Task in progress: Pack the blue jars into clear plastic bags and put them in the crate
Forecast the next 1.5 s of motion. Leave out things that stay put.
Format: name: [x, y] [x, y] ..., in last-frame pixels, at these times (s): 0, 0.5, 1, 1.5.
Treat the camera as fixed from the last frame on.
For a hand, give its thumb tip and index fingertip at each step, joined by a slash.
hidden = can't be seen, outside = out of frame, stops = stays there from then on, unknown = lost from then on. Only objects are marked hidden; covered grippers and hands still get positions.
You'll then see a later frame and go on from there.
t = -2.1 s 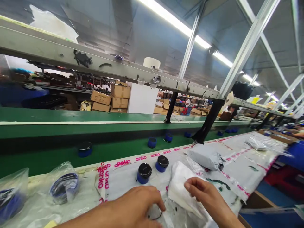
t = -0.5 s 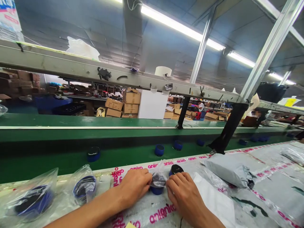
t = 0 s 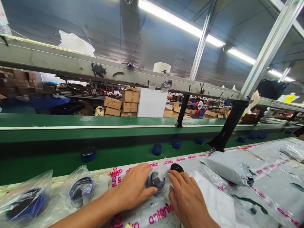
clear plastic bag: [157, 178] [157, 174] [160, 185] [153, 179]
left hand: [154, 190]/[153, 177] [158, 177]/[150, 186] [156, 175]/[153, 173] [148, 163]/[149, 171]
right hand: [172, 188]/[166, 180] [161, 189]/[162, 190] [172, 177]/[171, 185] [155, 187]/[154, 179]

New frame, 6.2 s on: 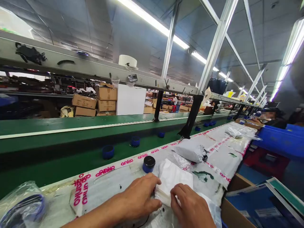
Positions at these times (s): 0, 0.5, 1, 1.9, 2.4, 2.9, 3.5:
blue jar with black lid: [149, 164] [149, 164] [149, 164] [149, 164] [149, 164] [146, 155] [149, 162]
clear plastic bag: [165, 191] [174, 199] [164, 193] [148, 158] [149, 160] [146, 151] [149, 160]
left hand: [158, 204]/[162, 184] [177, 192]/[168, 191] [164, 189]/[159, 185] [137, 160]/[139, 161] [141, 166]/[142, 170] [141, 157]/[140, 159] [148, 146]/[145, 152]
right hand: [176, 193]/[172, 197] [172, 182]/[174, 190] unknown

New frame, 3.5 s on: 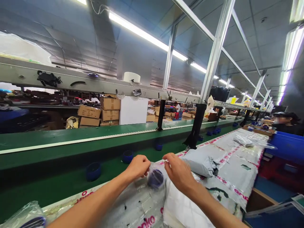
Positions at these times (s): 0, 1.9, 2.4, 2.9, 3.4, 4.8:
blue jar with black lid: [94, 171] hidden hidden [112, 190] [109, 198] [109, 198]
blue jar with black lid: [127, 156] [127, 156] [127, 156] [127, 156] [114, 162] [117, 201]
blue jar with black lid: [159, 146] [159, 146] [159, 146] [159, 146] [150, 150] [151, 188]

